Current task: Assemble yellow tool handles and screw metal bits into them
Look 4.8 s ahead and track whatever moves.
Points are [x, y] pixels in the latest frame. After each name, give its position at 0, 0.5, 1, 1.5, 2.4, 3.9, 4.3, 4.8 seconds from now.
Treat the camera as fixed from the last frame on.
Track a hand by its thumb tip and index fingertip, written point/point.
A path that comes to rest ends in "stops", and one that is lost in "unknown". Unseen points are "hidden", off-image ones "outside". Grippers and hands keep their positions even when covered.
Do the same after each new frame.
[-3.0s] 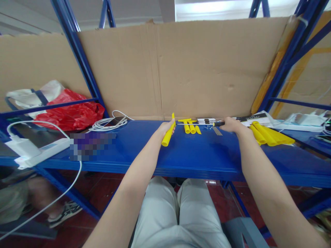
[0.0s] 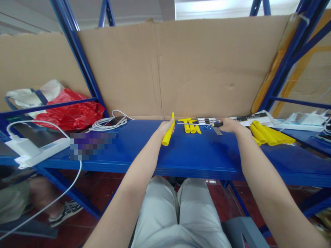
black and yellow screwdriver: [212, 125] [213, 125] [214, 122] [213, 124] [211, 127] [211, 128] [209, 132] [190, 137]
left hand: [174, 118]/[175, 124] [174, 119]/[176, 125] [174, 119]/[177, 124] [173, 117]/[175, 123] [170, 118]/[173, 124] [171, 119]/[175, 124] [172, 118]/[176, 123] [178, 117]/[182, 122]
right hand: [219, 128]/[217, 127] [220, 127]/[217, 124] [220, 124]/[217, 122] [219, 126]/[216, 124] [217, 127]/[214, 125] [219, 130]/[217, 131] [216, 135]/[216, 135] [192, 140]/[191, 137]

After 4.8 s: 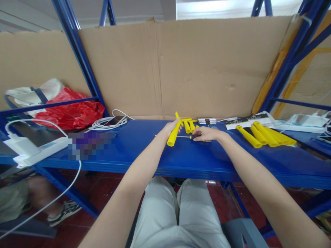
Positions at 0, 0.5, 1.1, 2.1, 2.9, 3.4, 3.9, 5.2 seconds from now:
yellow T-shaped scraper handle: [175, 131] [178, 131] [179, 132] [180, 132] [180, 133] [191, 130] [204, 127] [166, 129]
left hand: [179, 117]/[182, 123] [182, 116]/[187, 123] [184, 114]/[188, 124] [185, 115]/[188, 124] [184, 118]/[190, 123] [195, 117]/[200, 122] [206, 118]/[211, 120] [174, 122]/[173, 118]
right hand: [193, 140]/[191, 138] [183, 132]/[183, 133] [184, 131]/[184, 132] [189, 131]/[190, 131] [212, 129]/[211, 130] [211, 130]/[210, 130] [218, 125]/[215, 126] [209, 131]/[201, 130]

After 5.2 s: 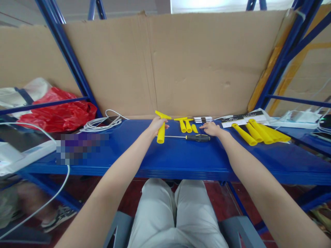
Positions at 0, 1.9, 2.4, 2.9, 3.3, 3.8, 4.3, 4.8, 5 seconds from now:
yellow T-shaped scraper handle: [161, 129] [163, 136] stops
left hand: [169, 122]/[168, 118] [168, 128]/[169, 126] [168, 129]/[170, 126] [168, 129]/[170, 126] [168, 129]/[170, 126] [168, 129]/[168, 124] [168, 130]/[168, 124] [168, 130]/[167, 123] [167, 130]/[165, 122]

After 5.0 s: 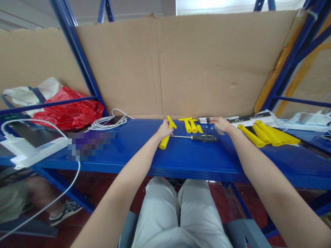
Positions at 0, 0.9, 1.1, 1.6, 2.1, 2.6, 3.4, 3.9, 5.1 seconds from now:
black and yellow screwdriver: [192, 138] [192, 137] [191, 135] [210, 117] [208, 117] [209, 117] [209, 117] stops
right hand: [212, 122]/[206, 122] [205, 143]/[206, 140] [204, 139]/[203, 137] [221, 118]/[217, 114] [218, 118]/[216, 115] [218, 118]/[216, 115] [218, 119]/[217, 115] [219, 119]/[217, 115] [219, 121]/[218, 118]

